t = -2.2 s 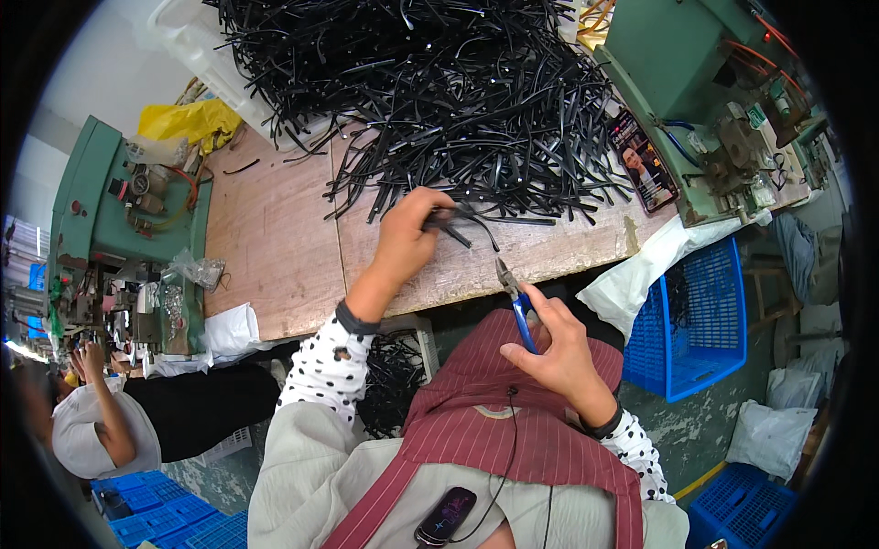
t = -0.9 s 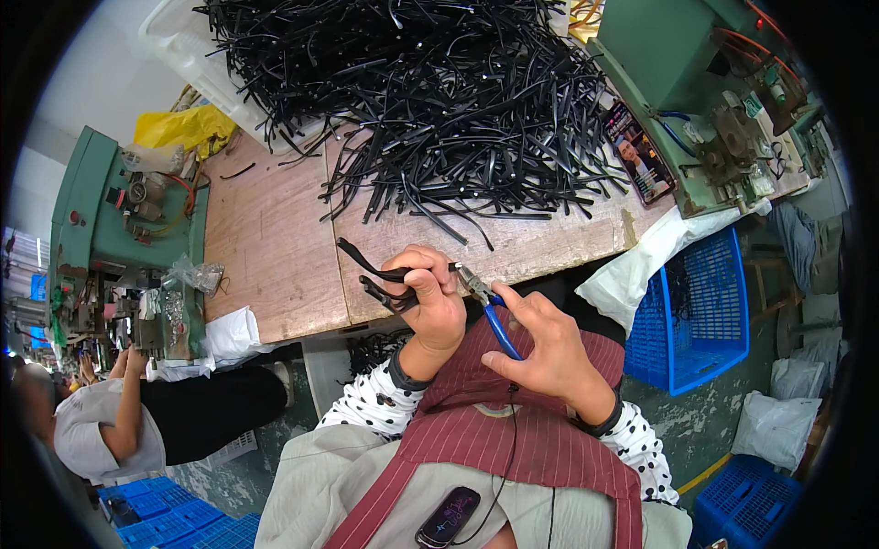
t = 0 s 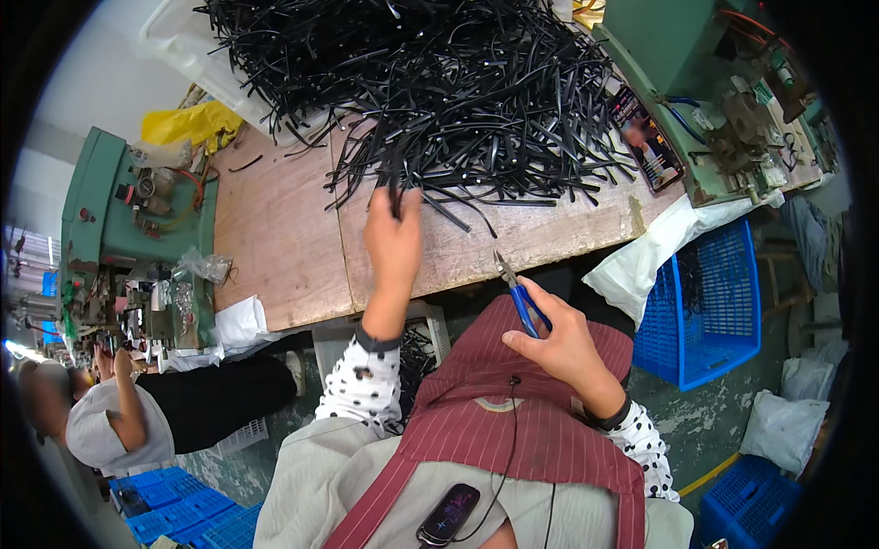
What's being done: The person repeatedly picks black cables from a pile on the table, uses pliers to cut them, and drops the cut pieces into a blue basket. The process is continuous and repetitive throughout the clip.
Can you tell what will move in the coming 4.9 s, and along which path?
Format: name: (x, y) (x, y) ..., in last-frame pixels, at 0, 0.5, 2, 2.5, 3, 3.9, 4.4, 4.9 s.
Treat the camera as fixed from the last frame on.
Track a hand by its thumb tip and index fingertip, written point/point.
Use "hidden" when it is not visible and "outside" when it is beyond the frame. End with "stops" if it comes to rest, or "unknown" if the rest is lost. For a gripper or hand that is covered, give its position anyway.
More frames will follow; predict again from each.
blue-handled cutting pliers: (519, 292) (508, 299) (486, 309) (513, 301) (513, 300) (495, 314) (501, 313) (537, 315)
bunch of black plastic strips: (396, 199) (386, 223) (387, 259) (448, 181) (438, 227) (401, 248) (393, 266) (473, 206)
left hand: (417, 187)/(404, 203) (395, 215)/(396, 213) (401, 238)/(425, 248) (447, 202)/(465, 184) (434, 231)/(435, 219) (393, 237)/(427, 257) (403, 257)/(433, 261) (466, 213)/(468, 195)
right hand: (503, 338)/(522, 277) (499, 353)/(515, 284) (495, 357)/(494, 288) (509, 352)/(524, 283) (509, 352)/(523, 283) (512, 358)/(507, 288) (509, 362)/(506, 293) (527, 355)/(546, 299)

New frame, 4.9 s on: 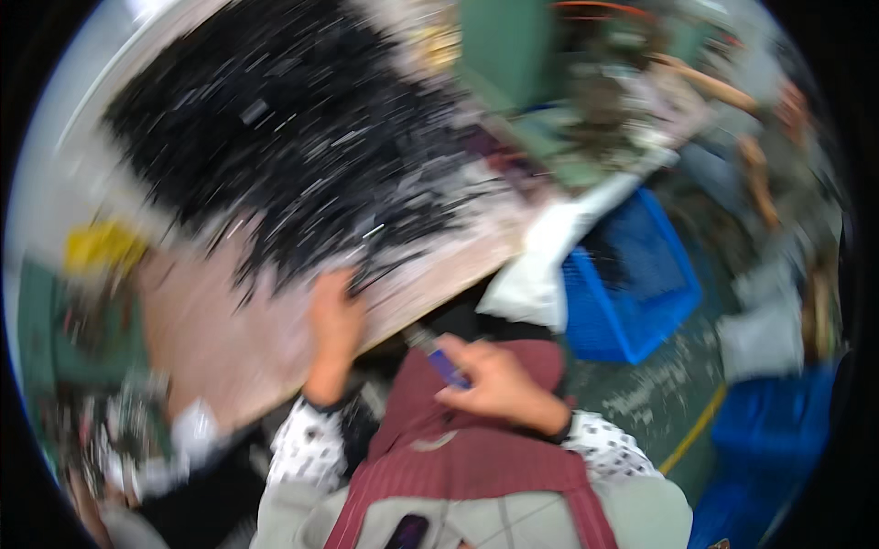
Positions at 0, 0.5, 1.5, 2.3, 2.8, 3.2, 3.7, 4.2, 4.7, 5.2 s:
blue-handled cutting pliers: (437, 357) (421, 360) (447, 355) (480, 307) (464, 326) (449, 344) (398, 385) (401, 383) (408, 376) (405, 367)
bunch of black plastic strips: (353, 280) (320, 264) hidden hidden hidden (350, 284) (293, 335) (306, 332) (320, 324) (296, 360)
left hand: (349, 288)/(346, 272) (311, 275)/(309, 245) (390, 277)/(380, 268) (401, 260)/(387, 255) (389, 265)/(374, 259) (360, 274)/(363, 280) (283, 315)/(311, 334) (296, 313)/(322, 334) (307, 310)/(334, 328) (309, 351)/(329, 345)
right hand: (442, 394)/(440, 341) (437, 403)/(433, 344) (451, 397)/(452, 344) (482, 334)/(478, 304) (470, 339)/(471, 300) (457, 380)/(456, 318) (431, 412)/(390, 357) (435, 410)/(392, 357) (442, 401)/(402, 349) (428, 409)/(403, 348)

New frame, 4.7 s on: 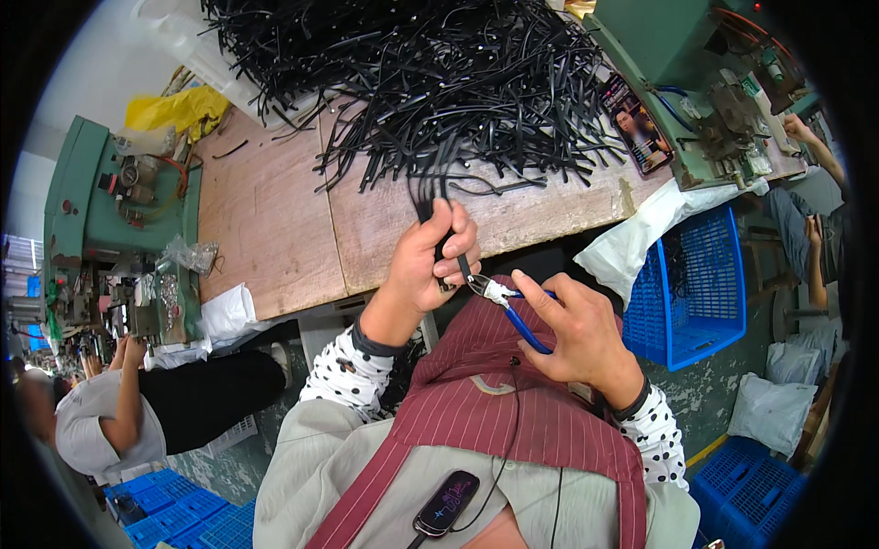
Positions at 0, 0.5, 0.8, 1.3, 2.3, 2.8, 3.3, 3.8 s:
blue-handled cutting pliers: (508, 302) (506, 292) (523, 281) (515, 281) (503, 262) (497, 257) (511, 280) (513, 301)
bunch of black plastic strips: (437, 217) (401, 248) (399, 228) (408, 158) (370, 225) (438, 252) (410, 245) (438, 216)
left hand: (426, 197)/(452, 226) (424, 241)/(443, 242) (405, 211)/(432, 225) (409, 178)/(413, 161) (398, 220)/(400, 220) (424, 234)/(453, 251) (410, 216)/(430, 229) (432, 195)/(457, 223)
right hand: (528, 340)/(518, 272) (511, 343)/(512, 271) (515, 333)/(526, 268) (510, 329)/(527, 270) (492, 302)/(509, 255) (496, 299)/(483, 248) (506, 317)/(507, 256) (527, 336)/(524, 268)

